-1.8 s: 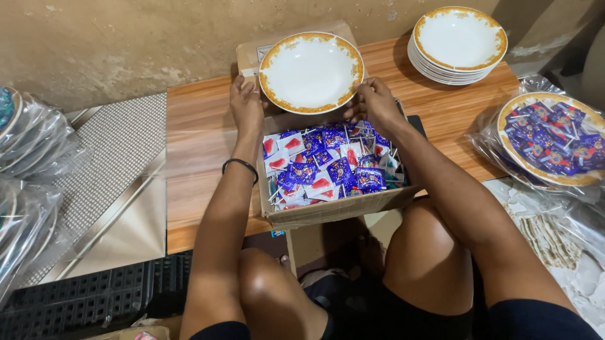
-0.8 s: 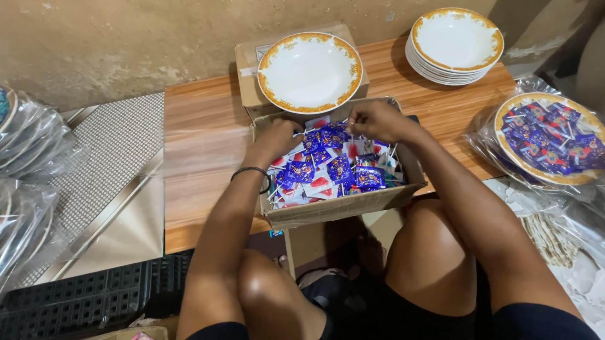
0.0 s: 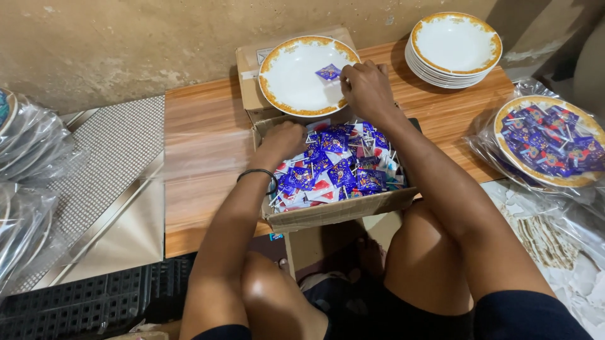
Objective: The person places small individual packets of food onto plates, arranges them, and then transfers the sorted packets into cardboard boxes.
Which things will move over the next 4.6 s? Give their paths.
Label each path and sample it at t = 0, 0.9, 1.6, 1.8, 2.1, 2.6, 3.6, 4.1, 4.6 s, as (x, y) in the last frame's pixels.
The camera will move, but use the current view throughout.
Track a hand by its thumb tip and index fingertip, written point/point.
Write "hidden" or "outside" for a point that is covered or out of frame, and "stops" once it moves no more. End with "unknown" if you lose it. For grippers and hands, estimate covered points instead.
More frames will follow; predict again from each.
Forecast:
purple lollipop packet: (328, 73) (313, 68) stops
purple lollipop packet: hidden (266, 143) (312, 95) (301, 83) (294, 70) (304, 63) (299, 64) stops
purple lollipop packet: hidden hidden hidden hidden hidden hidden (339, 123) (347, 80) (339, 68)
left hand: (305, 144)/(303, 142) (260, 129)/(258, 129) (289, 101)/(289, 100) (288, 95)/(288, 92) (282, 83)/(285, 78) (297, 90)/(298, 78) (288, 155)/(289, 151) (294, 140)/(302, 124) (288, 137)/(288, 131)
right hand: (345, 85)/(345, 83) (371, 82)/(367, 84) (374, 94)/(376, 97) (374, 94)/(377, 96) (373, 95)/(376, 96) (372, 100)/(375, 100) (363, 130)/(365, 132) (381, 88)/(379, 83) (357, 81)/(355, 78)

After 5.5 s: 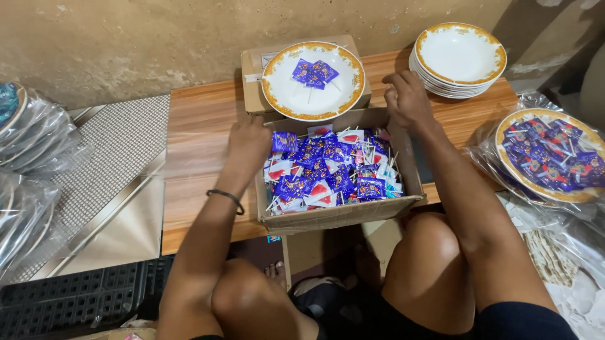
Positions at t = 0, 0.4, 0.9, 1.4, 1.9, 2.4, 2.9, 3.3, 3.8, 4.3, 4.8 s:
purple lollipop packet: (285, 142) (321, 95) (299, 85) (282, 70) stops
purple lollipop packet: hidden hidden hidden hidden hidden hidden hidden (336, 151) (332, 121) (326, 96) (334, 76)
left hand: (265, 135)/(266, 134) (293, 104)/(297, 103) (286, 96)/(286, 91) (288, 91)/(286, 91) (300, 136)/(297, 135) (305, 146)/(307, 144) (305, 138)/(303, 140) (305, 139)/(301, 143) stops
right hand: (388, 89)/(382, 83) (378, 107)/(376, 101) (375, 110)/(379, 106) (372, 112)/(377, 105) (355, 138)/(362, 132) (347, 141)/(345, 138) (350, 141)/(352, 141) (352, 142)/(352, 142) (363, 111)/(361, 112) (350, 93)/(350, 93) (347, 89)/(344, 88)

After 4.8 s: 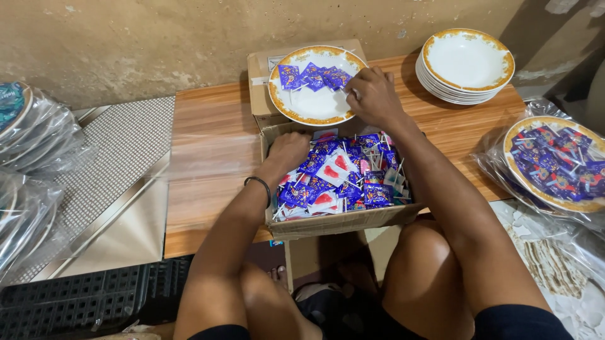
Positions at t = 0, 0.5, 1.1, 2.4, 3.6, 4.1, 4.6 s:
purple lollipop packet: hidden hidden (339, 133) (295, 75) stops
left hand: (304, 143)/(303, 145) (303, 145)/(303, 146) (309, 130)/(314, 133) (302, 91)/(302, 90) (300, 147)/(299, 150) stops
right hand: (352, 94)/(349, 93) (345, 101)/(342, 96) (353, 102)/(345, 96) (352, 104)/(345, 98) (345, 150)/(346, 148) (354, 145)/(355, 144) (372, 92)/(371, 90)

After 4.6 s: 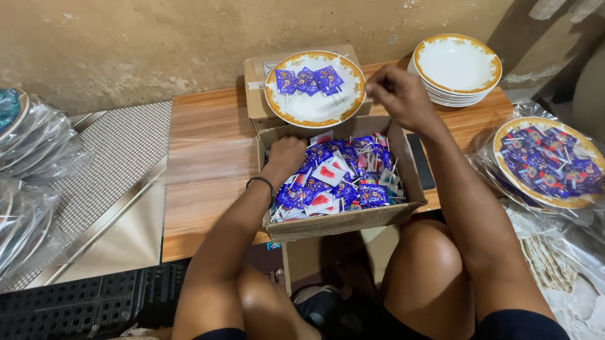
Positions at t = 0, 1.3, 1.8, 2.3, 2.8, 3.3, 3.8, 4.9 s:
purple lollipop packet: (348, 90) (328, 78) (335, 74) (328, 83) (338, 78) (332, 81) stops
purple lollipop packet: hidden hidden hidden hidden (303, 141) (309, 106) (312, 108) (296, 80)
left hand: (298, 151)/(298, 151) (298, 153)/(301, 151) (297, 153)/(300, 152) (296, 154)/(297, 150) (277, 150)/(278, 149) (278, 114)/(279, 115) (283, 111)/(280, 110) (298, 102)/(283, 111)
right hand: (367, 94)/(366, 93) (353, 93)/(358, 91) (362, 79)/(366, 85) (334, 107)/(336, 103) (334, 102)/(339, 100) (340, 99)/(339, 100) (340, 100)/(339, 100) (345, 104)/(346, 97)

